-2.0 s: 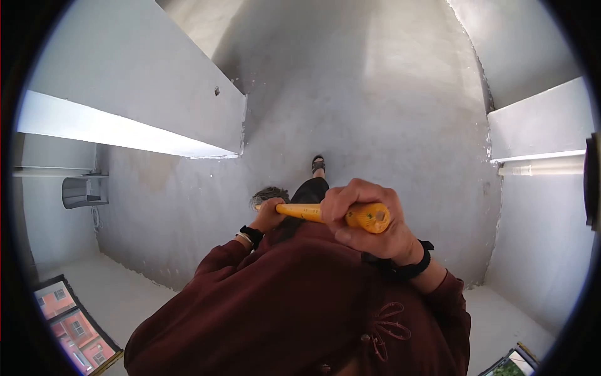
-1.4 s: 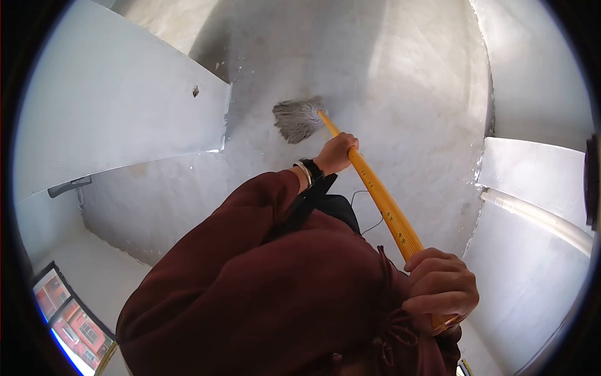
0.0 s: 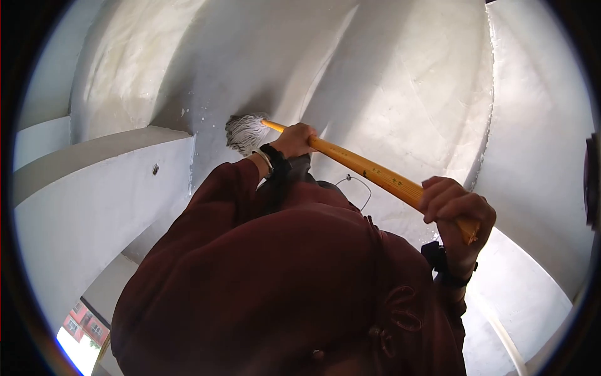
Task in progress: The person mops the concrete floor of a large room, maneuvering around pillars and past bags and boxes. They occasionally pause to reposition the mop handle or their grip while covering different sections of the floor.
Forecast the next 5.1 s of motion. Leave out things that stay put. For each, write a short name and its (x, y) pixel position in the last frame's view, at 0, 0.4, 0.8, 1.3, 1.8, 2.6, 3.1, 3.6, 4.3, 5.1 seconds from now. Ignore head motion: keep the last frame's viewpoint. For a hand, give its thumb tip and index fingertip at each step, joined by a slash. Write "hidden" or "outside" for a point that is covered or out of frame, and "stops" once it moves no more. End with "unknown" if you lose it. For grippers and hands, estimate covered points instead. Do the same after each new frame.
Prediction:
string mop with yellow handle: (324, 147) (447, 77) (459, 21) outside outside hidden hidden hidden hidden hidden
left hand: (315, 148)/(312, 141) (422, 94)/(424, 92) (428, 43)/(428, 41) outside outside outside outside unknown
right hand: (439, 213)/(442, 214) (548, 198)/(553, 173) (540, 45)/(540, 36) outside unknown

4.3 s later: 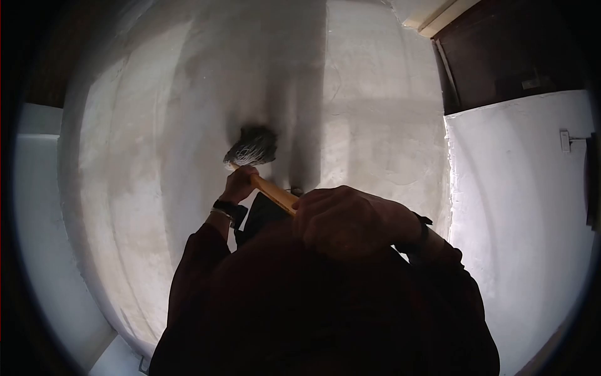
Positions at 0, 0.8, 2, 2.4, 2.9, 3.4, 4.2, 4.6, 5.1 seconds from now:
string mop with yellow handle: (266, 188) (281, 58) (390, 16) (374, 0) outside outside outside outside outside
left hand: (256, 180)/(256, 176) (272, 96)/(272, 94) (380, 26)/(379, 38) (366, 35)/(367, 42) outside outside outside outside outside
right hand: (320, 248)/(318, 242) outside outside outside outside outside unknown

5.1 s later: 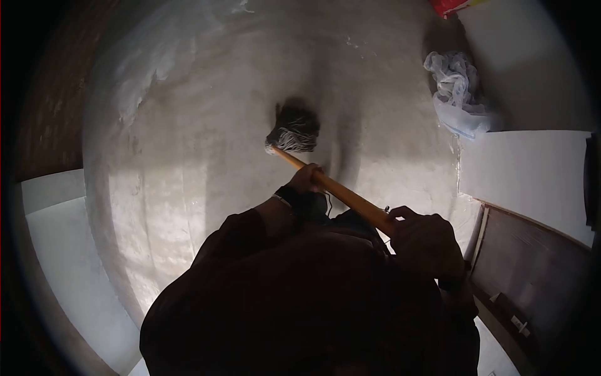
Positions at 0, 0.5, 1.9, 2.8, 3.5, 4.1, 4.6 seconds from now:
string mop with yellow handle: (329, 184) (289, 114) outside outside outside hidden hidden
left hand: (318, 188)/(322, 167) (263, 124)/(265, 127) outside outside outside outside outside
right hand: (408, 252)/(407, 252) (370, 88)/(366, 95) unknown

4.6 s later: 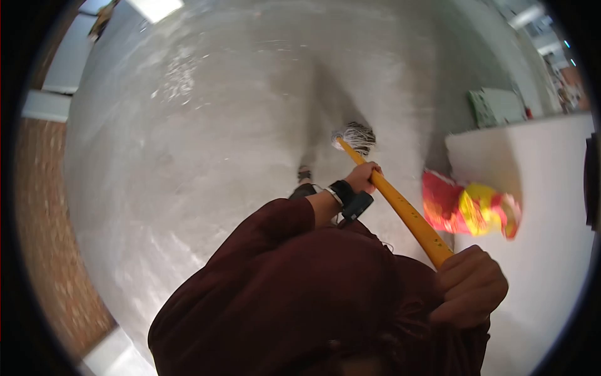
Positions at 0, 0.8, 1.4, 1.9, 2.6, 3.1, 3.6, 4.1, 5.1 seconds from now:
string mop with yellow handle: (384, 187) (290, 87) (415, 7) outside (233, 9) outside outside outside outside
left hand: (376, 167)/(375, 169) (262, 108)/(264, 113) (390, 40)/(387, 40) (347, 8)/(347, 7) (227, 43)/(229, 43) (289, 16)/(288, 17) outside outside outside
right hand: (443, 317)/(438, 313) (365, 38)/(361, 45) outside outside outside outside outside outside outside

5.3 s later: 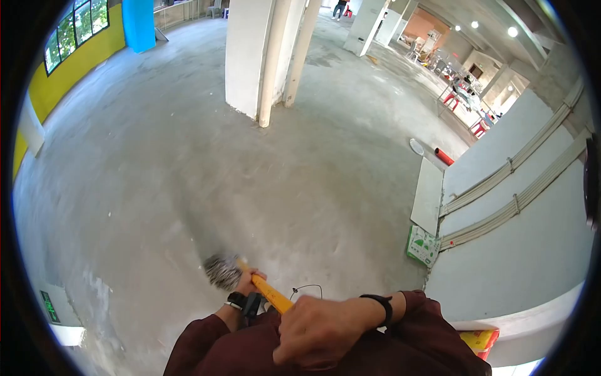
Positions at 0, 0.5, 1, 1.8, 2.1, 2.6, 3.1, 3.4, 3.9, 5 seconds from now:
string mop with yellow handle: (264, 288) (209, 202) (144, 213) (188, 106) (188, 76) (150, 83) (123, 113) (123, 103) (134, 73) (167, 35)
left hand: (257, 270)/(255, 273) (226, 203)/(223, 208) (157, 241)/(157, 242) (201, 139)/(201, 136) (210, 98)/(211, 99) (160, 102)/(161, 102) (125, 150)/(126, 150) (126, 143)/(128, 141) (133, 103)/(134, 104) (172, 52)/(171, 52)
right hand: (289, 354)/(281, 355) (162, 216)/(157, 214) (144, 156)/(141, 160) (192, 59)/(189, 59) (164, 44)/(163, 44) (149, 54)/(147, 54) (128, 67)/(127, 69) (126, 55)/(125, 58) (135, 40)/(134, 42) (160, 16)/(159, 17)

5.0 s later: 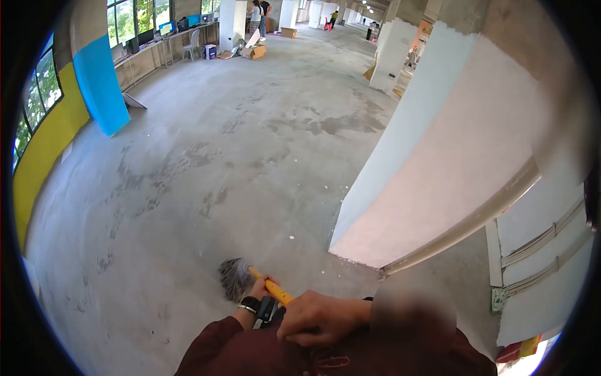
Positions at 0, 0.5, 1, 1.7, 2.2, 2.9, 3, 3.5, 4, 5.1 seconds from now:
string mop with yellow handle: (276, 290) (273, 241) (197, 258) (132, 332) (147, 287) (228, 180) (206, 196) (226, 198) (181, 205) (300, 131)
left hand: (270, 276)/(269, 279) (273, 238)/(270, 242) (216, 253)/(220, 252) (148, 341)/(150, 341) (177, 304)/(173, 301) (252, 200)/(251, 202) (244, 200)/(244, 202) (230, 212)/(231, 215) (178, 224)/(178, 226) (306, 159)/(304, 161)
right hand: (294, 337)/(287, 337) (279, 279)/(269, 275) (209, 240)/(209, 247) (114, 304)/(112, 308) (128, 239)/(126, 243) (178, 184)/(177, 185) (151, 198)/(151, 200) (252, 179)/(248, 179) (203, 169)/(200, 174) (288, 95)/(286, 93)

